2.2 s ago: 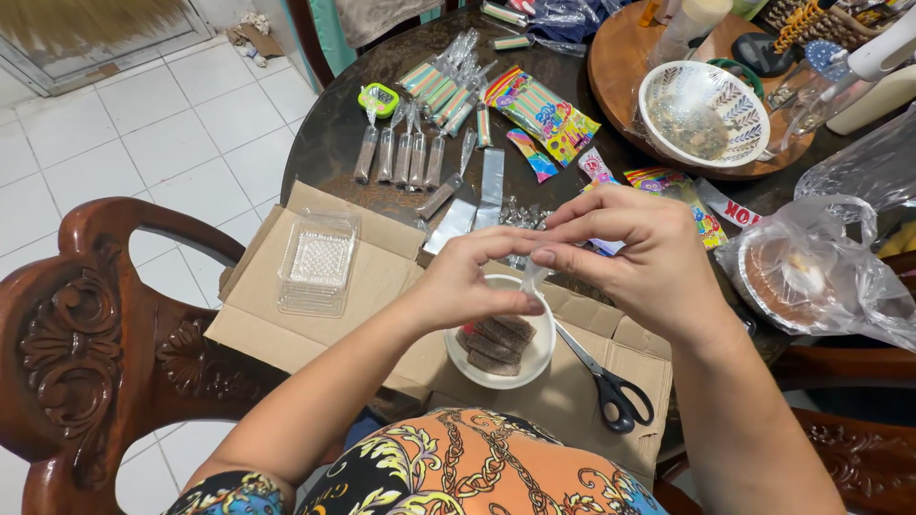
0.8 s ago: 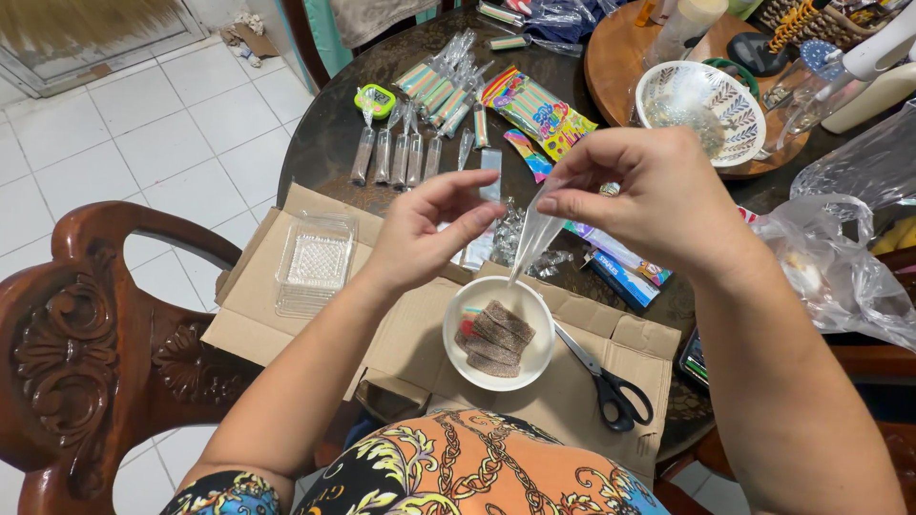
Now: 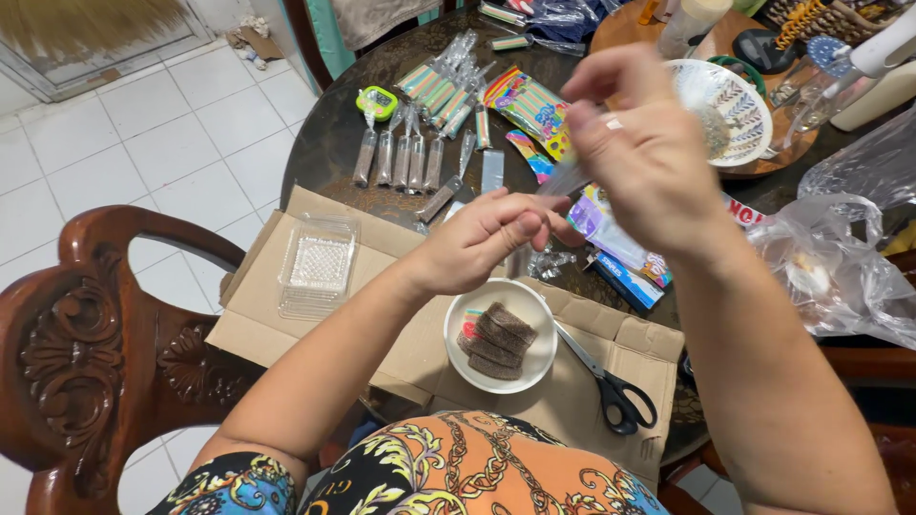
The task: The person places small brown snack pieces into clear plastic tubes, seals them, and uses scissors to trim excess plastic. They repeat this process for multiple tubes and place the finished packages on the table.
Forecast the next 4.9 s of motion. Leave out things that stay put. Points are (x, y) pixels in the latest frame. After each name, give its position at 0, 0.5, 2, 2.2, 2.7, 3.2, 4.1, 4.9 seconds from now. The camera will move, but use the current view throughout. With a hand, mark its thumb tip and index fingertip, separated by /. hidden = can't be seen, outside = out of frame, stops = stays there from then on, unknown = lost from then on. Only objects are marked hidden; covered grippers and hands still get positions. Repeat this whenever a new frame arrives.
clear plastic tube with brown snack: (527, 236) (509, 264) (525, 281) (521, 265) (550, 308) (525, 282) (542, 301) (504, 311)
left hand: (536, 220)/(550, 240) (502, 186)/(520, 216) (517, 253)/(518, 247) (523, 260)/(522, 257) (522, 321)/(527, 314) (525, 270)/(520, 262) (532, 307)/(533, 300) (515, 270)/(520, 261)
right hand: (570, 134)/(580, 183) (589, 190)/(553, 161) (500, 323)/(526, 254) (506, 288)/(541, 235) (627, 298)/(629, 302) (548, 289)/(539, 298) (548, 308)/(582, 278) (518, 283)/(550, 269)

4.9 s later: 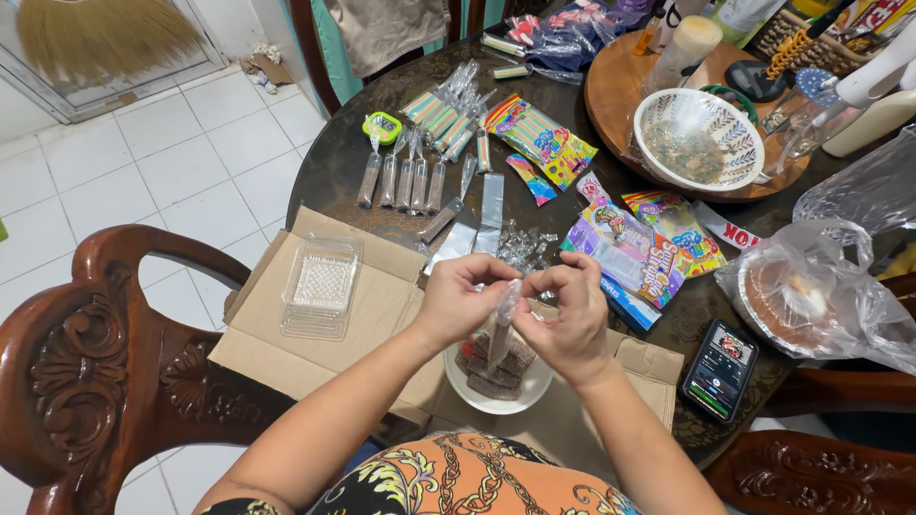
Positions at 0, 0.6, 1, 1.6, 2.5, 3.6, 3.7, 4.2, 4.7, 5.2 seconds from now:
clear plastic tube with brown snack: (501, 326) (493, 339) (520, 317) (507, 324) (547, 207) (465, 186) (457, 184) stops
purple Sour Cola Strips bag: (625, 253) (625, 253) (625, 253) (625, 253) (625, 253) (615, 240) (622, 235) (570, 231) (567, 221) (531, 213)
left hand: (512, 286)/(517, 277) (514, 293)/(516, 287) (519, 288)/(523, 277) (518, 286)/(521, 277) (533, 226)/(533, 213) (499, 190)/(497, 181) (520, 196)/(517, 185) (525, 175)/(526, 175) (510, 191)/(509, 154) (517, 220)/(523, 200)
right hand: (514, 299)/(545, 285) (526, 296)/(535, 271) (540, 276)/(572, 250) (539, 271)/(539, 262) (599, 174)/(594, 181) (648, 276)/(668, 290) (657, 250)/(666, 262) (651, 216)/(642, 207) (617, 152)/(624, 162) (637, 386)/(645, 363)

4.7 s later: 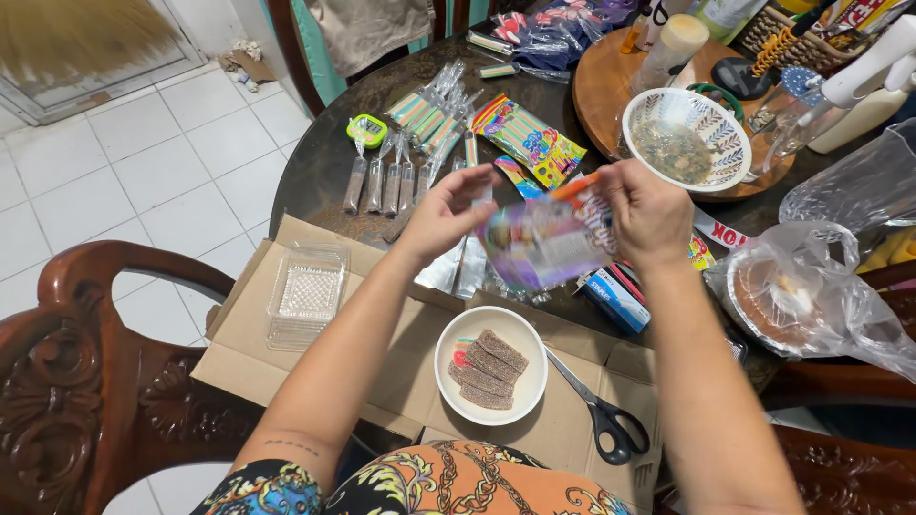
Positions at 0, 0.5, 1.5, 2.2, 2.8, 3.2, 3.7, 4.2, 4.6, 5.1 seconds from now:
purple Sour Cola Strips bag: (551, 236) (515, 226) (492, 257) (481, 266) (481, 283) (483, 285) (470, 284) (480, 261) (478, 258) (483, 283)
black-handled scissors: (595, 409) (595, 409) (591, 316) (582, 325) (559, 314) (555, 311) (561, 306) (569, 325) (567, 321) (556, 315)
left hand: (492, 206)/(491, 167) (500, 235)/(506, 213) (479, 252)/(487, 245) (477, 239)/(479, 244) (493, 236)/(496, 255) (502, 244)/(499, 260) (493, 244)/(486, 245) (488, 256)/(481, 222) (488, 232)/(478, 223) (505, 257)/(498, 256)
right hand: (600, 168)/(607, 176) (625, 398)/(632, 375) (578, 357)/(601, 337) (569, 349)/(587, 347) (545, 342)/(564, 341) (538, 326)/(557, 333) (550, 330)/(561, 341) (551, 347)/(572, 342) (553, 339)/(573, 346) (539, 333)/(565, 342)

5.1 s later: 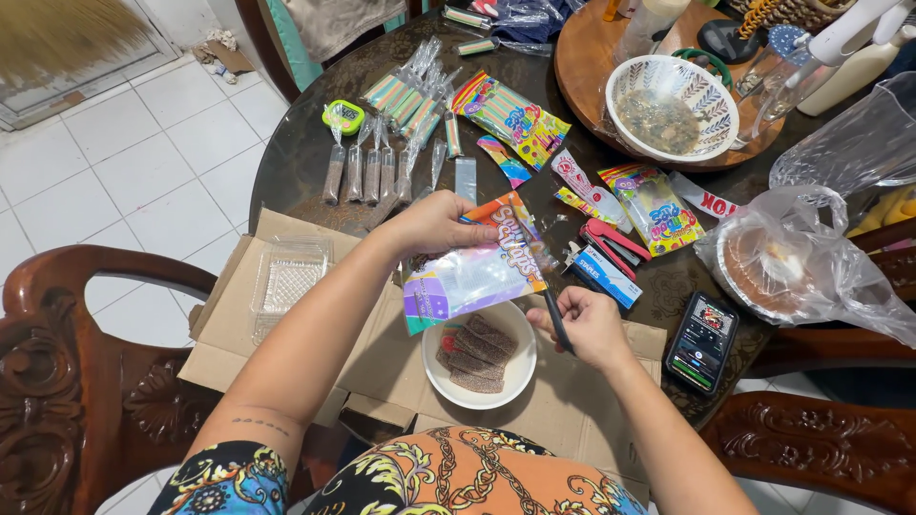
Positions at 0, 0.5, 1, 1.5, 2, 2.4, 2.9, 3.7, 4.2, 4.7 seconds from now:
purple Sour Cola Strips bag: (472, 267) (471, 277) (463, 228) (468, 243) (472, 273) (477, 283) (463, 227) (471, 261) (470, 279) (463, 269)
left hand: (493, 240)/(486, 240) (501, 257)/(498, 255) (477, 224)/(473, 184) (482, 226)/(485, 208) (499, 262)/(502, 243) (504, 281)/(504, 261) (490, 212)/(468, 187) (497, 248)/(498, 228) (500, 276)/(501, 255) (488, 258)/(489, 238)
right hand: (532, 315)/(558, 323) (531, 308)/(546, 311) (550, 323)/(565, 323) (544, 316)/(569, 324) (534, 316)/(560, 323) (526, 316)/(548, 316) (546, 324)/(563, 330) (534, 327)/(557, 324) (529, 324)/(556, 321) (547, 319)/(572, 329)

